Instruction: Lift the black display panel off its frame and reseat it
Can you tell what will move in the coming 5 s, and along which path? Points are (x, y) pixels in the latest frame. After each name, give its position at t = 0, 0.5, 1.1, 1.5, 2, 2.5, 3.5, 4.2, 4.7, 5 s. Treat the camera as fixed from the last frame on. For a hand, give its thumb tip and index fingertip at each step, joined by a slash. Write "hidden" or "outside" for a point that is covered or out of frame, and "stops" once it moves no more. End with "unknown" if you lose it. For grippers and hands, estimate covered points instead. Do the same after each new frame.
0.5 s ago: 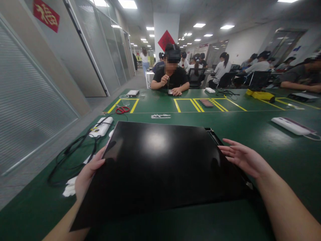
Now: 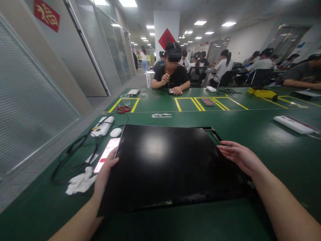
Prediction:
black display panel: (167, 161) (177, 160) (177, 160) (180, 159) stops
left hand: (120, 155)/(123, 145) (134, 154)/(136, 143) (136, 157)/(133, 153) (139, 155)/(139, 149) (143, 155)/(143, 150) (143, 153)/(144, 151) (141, 160)/(137, 147) stops
right hand: (224, 148)/(221, 143) (225, 148)/(225, 145) (226, 148)/(223, 147) (223, 149)/(220, 147) (219, 151)/(217, 148) (216, 153)/(213, 150) (218, 153)/(215, 151) (224, 148)/(221, 145) (222, 153)/(220, 147) (221, 152)/(220, 149)

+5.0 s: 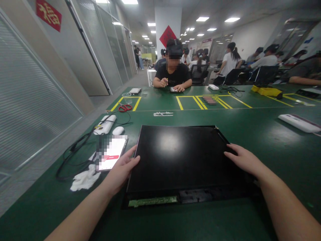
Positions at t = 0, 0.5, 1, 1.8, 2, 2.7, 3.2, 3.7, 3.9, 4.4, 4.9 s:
left hand: (145, 158)/(141, 145) (144, 159)/(140, 145) (144, 159)/(141, 145) (141, 160)/(139, 150) (141, 162)/(140, 152) (141, 162)/(141, 152) (138, 160)/(135, 149) (136, 160)/(138, 155) (135, 157)/(138, 149) (137, 156)/(136, 147) (143, 157)/(138, 148)

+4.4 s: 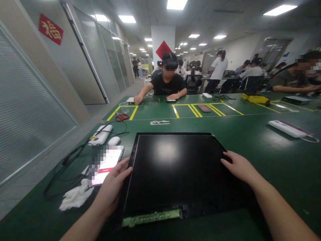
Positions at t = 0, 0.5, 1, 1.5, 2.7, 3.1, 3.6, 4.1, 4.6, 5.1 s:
black display panel: (182, 167) (183, 167) (183, 167) (183, 167) (178, 161) (182, 154) (194, 154) (237, 135) (252, 140) (244, 136)
left hand: (133, 167)/(133, 157) (140, 168)/(134, 158) (138, 166)/(139, 159) unknown
right hand: (221, 158)/(221, 154) (221, 158)/(221, 155) (221, 157)/(220, 155) (220, 158)/(220, 155) (225, 152)/(222, 149) (240, 146)/(229, 141) (253, 147)/(239, 143) (264, 147)/(270, 141) (271, 151)/(289, 155) (256, 149)/(258, 146)

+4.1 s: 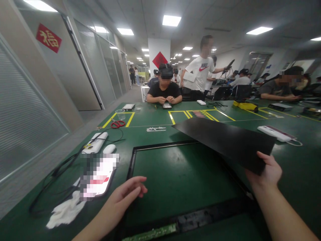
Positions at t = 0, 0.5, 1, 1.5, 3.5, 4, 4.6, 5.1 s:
black display panel: (230, 141) (244, 144) (237, 141) (235, 141) (159, 174) (157, 172) (159, 172) (163, 174)
left hand: (140, 182)/(146, 179) (146, 190)/(149, 188) (145, 192)/(149, 190) (146, 195)/(151, 192) unknown
right hand: (253, 151)/(258, 146) (261, 156)/(276, 158) (248, 153)/(250, 150) (247, 156)/(252, 154) (216, 161)/(212, 156) (215, 158)/(211, 157) (221, 156)/(218, 152) (222, 157)/(219, 155)

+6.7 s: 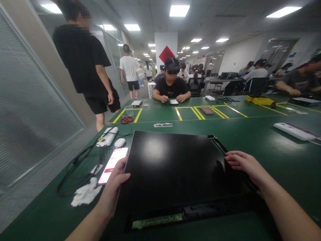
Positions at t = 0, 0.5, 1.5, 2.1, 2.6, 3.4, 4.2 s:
black display panel: (176, 168) (181, 169) (182, 168) (181, 170) (180, 171) (185, 171) (191, 173)
left hand: (132, 174)/(131, 160) (139, 176)/(139, 156) (142, 168)/(142, 155) (147, 174)/(144, 160) (146, 170)/(142, 159) (145, 177)/(144, 164) (149, 189)/(147, 178)
right hand: (229, 156)/(226, 155) (233, 154)/(231, 155) (233, 153)/(231, 155) (230, 157)/(230, 157) stops

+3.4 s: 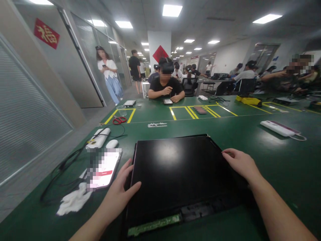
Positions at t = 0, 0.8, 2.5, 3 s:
left hand: (138, 179)/(137, 166) (143, 191)/(141, 179) (130, 181)/(139, 171) (124, 165)/(124, 154)

